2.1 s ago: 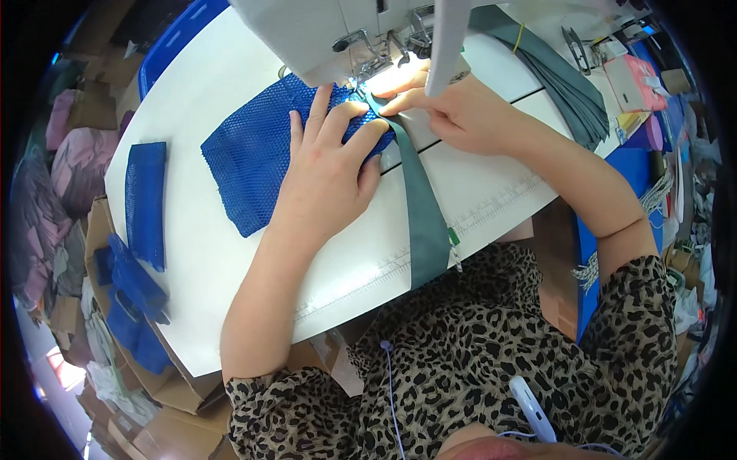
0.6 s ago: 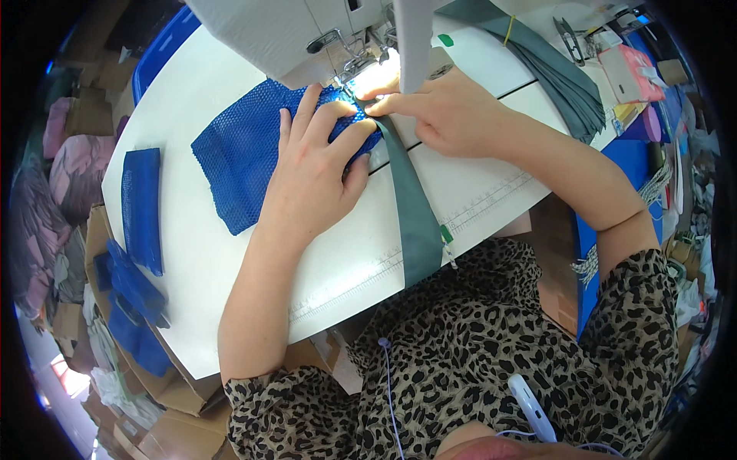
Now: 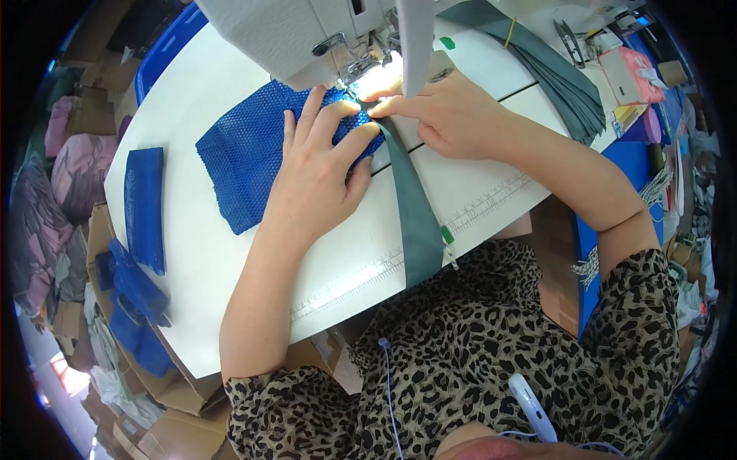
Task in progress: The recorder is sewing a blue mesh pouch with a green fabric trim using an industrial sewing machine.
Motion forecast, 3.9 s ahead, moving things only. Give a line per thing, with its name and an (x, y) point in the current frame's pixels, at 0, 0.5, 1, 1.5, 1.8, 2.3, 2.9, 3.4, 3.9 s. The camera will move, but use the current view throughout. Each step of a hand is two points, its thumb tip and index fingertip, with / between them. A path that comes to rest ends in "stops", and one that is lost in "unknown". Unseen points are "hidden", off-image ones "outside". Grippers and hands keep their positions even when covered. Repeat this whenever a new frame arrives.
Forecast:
white speckled drawstring cord: (451, 252) (451, 252) (450, 252) (453, 249) (448, 243) (447, 241) (448, 239) (447, 237) (444, 235)
left hand: (360, 159)/(373, 135) (360, 154)/(373, 131) (359, 156)/(374, 128) (357, 148)/(373, 118) (356, 148)/(368, 120) (355, 148)/(367, 120) (353, 146)/(367, 117) (338, 134)/(346, 123) (342, 141)/(349, 128)

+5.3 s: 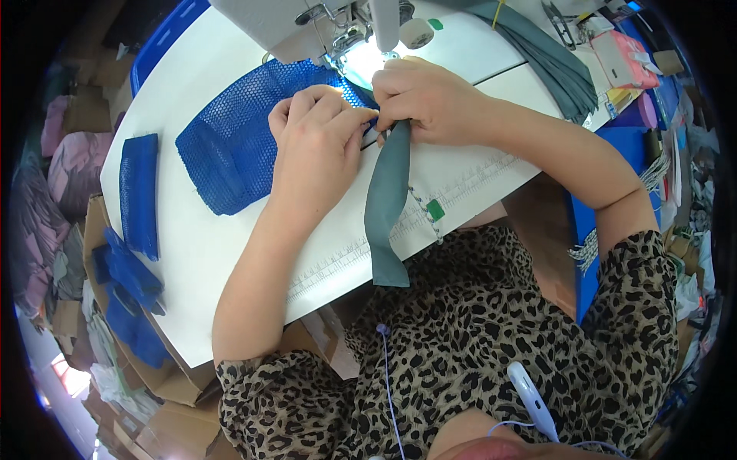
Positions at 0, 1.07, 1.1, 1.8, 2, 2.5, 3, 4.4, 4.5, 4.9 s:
green fabric trim strip: (388, 187) (387, 187) (387, 187) (384, 187) (381, 187) (385, 186) (379, 188) (403, 190) stops
white speckled drawstring cord: (421, 205) (420, 207) (419, 207) (418, 209) (414, 209) (417, 209) (416, 212) (431, 229) (431, 229) (429, 220)
right hand: (392, 133)/(389, 129) (393, 139)/(388, 134) (393, 139)/(388, 134) (389, 139)/(387, 134) (387, 141)/(386, 134) (390, 141)/(388, 134) (402, 93)/(367, 92) (410, 94)/(376, 100) (408, 96)/(377, 103) (405, 90)/(376, 98)

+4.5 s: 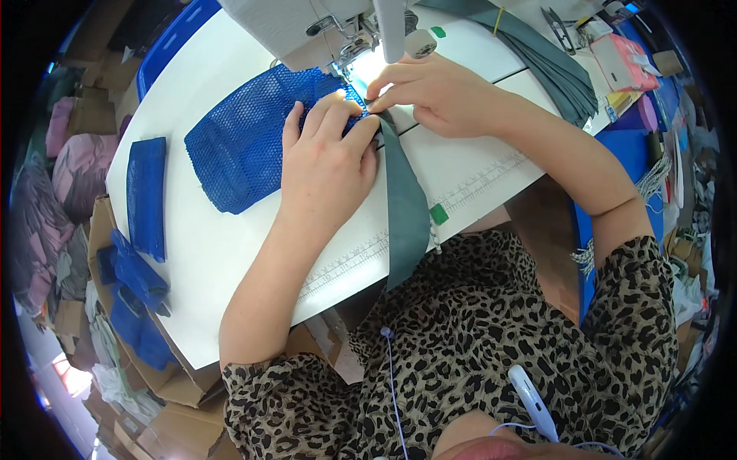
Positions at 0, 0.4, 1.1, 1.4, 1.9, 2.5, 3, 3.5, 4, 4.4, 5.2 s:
blue mesh pouch: (259, 131) (262, 130) (228, 121) (226, 139) (254, 150) (257, 157) (258, 159) (266, 159) (270, 160) (271, 160) (272, 154)
green fabric trim strip: (405, 195) (404, 197) (394, 188) (387, 183) (403, 188) (415, 180) (391, 161) (391, 175) (391, 175) (392, 176) (398, 182)
white speckled drawstring cord: (434, 233) (432, 225) (426, 195) (421, 191) (429, 205) (440, 212) (433, 187) (421, 208) (420, 211) (420, 211) (425, 214)
left hand: (366, 142)/(373, 125) (365, 137)/(372, 119) (323, 91)/(302, 75) (300, 98)/(281, 104) (375, 171)/(373, 128) (346, 136)/(335, 108) (354, 134)/(343, 111) (372, 144)/(362, 125) (373, 138)/(365, 123) stops
right hand: (411, 102)/(381, 110) (408, 97)/(380, 105) (381, 111)/(362, 89) (378, 129)/(355, 91) (401, 159)/(391, 135) (418, 129)/(398, 130) (401, 121)/(393, 111) (413, 148)/(405, 142) (414, 146)/(400, 144) (413, 148)/(403, 144) (418, 100)/(386, 105)

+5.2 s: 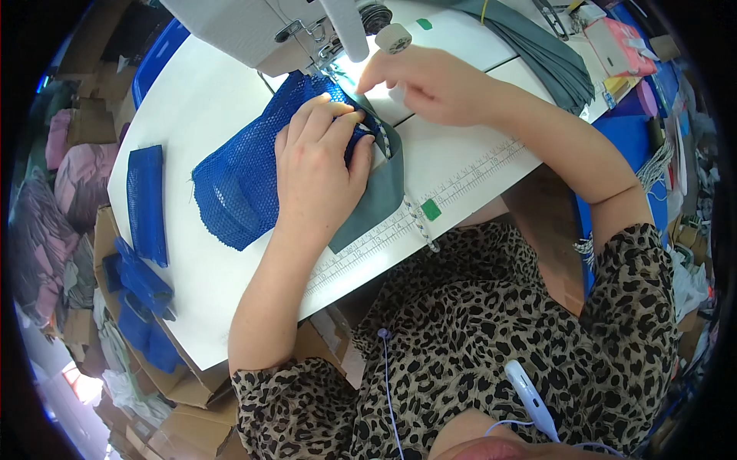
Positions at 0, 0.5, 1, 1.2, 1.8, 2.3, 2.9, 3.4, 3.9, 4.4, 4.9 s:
blue mesh pouch: (259, 161) (255, 164) (255, 162) (256, 161) (256, 163) (253, 149) (234, 145) (240, 159) (235, 160) (237, 158) (242, 161)
green fabric trim strip: (385, 181) (383, 185) (383, 190) (381, 191) (384, 190) (371, 167) (365, 177) (390, 168) (387, 161) (402, 154) (376, 144)
white speckled drawstring cord: (413, 212) (413, 212) (410, 215) (409, 214) (415, 214) (409, 196) (404, 189) (421, 192) (417, 195) (429, 190) (404, 187)
left hand: (359, 141)/(353, 120) (360, 144)/(354, 120) (353, 153)/(352, 124) (350, 153)/(353, 124) (353, 149)/(356, 121) (346, 133)/(345, 102) (324, 149)/(316, 131) (335, 153)/(330, 124) (318, 136)/(309, 108) (320, 136)/(313, 108) (335, 145)/(340, 121)
right hand: (401, 97)/(368, 104) (400, 99)/(368, 109) (399, 98)/(368, 117) (406, 98)/(371, 118) (396, 99)/(367, 113) (387, 83)/(351, 88) (376, 148)/(354, 123) (407, 114)/(384, 123) (396, 118)/(377, 121) (395, 108)/(382, 111) (385, 134)/(381, 122)

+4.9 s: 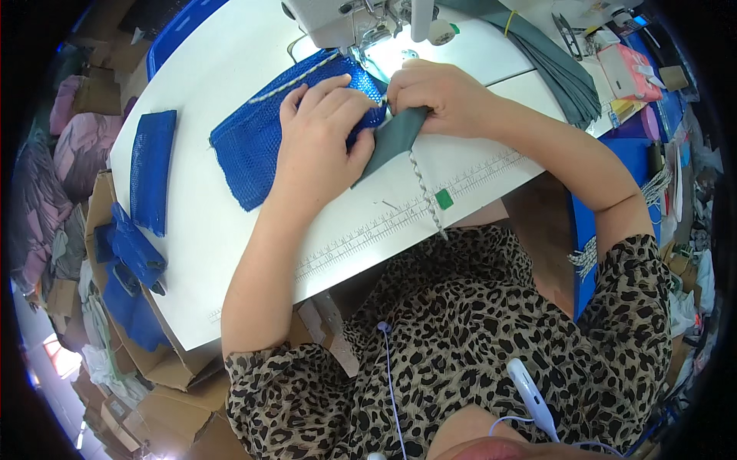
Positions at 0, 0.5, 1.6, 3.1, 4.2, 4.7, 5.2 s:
blue mesh pouch: (265, 130) (272, 133) (274, 132) (259, 115) (262, 128) (258, 123) (258, 121)
green fabric trim strip: (398, 133) (404, 149) (399, 156) (373, 141) (408, 145) (404, 131) (413, 129)
white speckled drawstring cord: (420, 178) (419, 191) (421, 197) (410, 181) (430, 206) (420, 184) (411, 179)
left hand: (361, 127)/(370, 105) (371, 132)/(387, 112) (371, 134)/(385, 111) (354, 106)/(361, 82) (354, 140)/(372, 106) (344, 112)/(344, 93) (347, 113)/(344, 95)
right hand: (408, 125)/(406, 113) (420, 133)/(407, 132) (424, 97)/(388, 97) (395, 83)/(372, 75) (427, 118)/(400, 116) (418, 118)/(402, 112) (417, 117)/(394, 114)

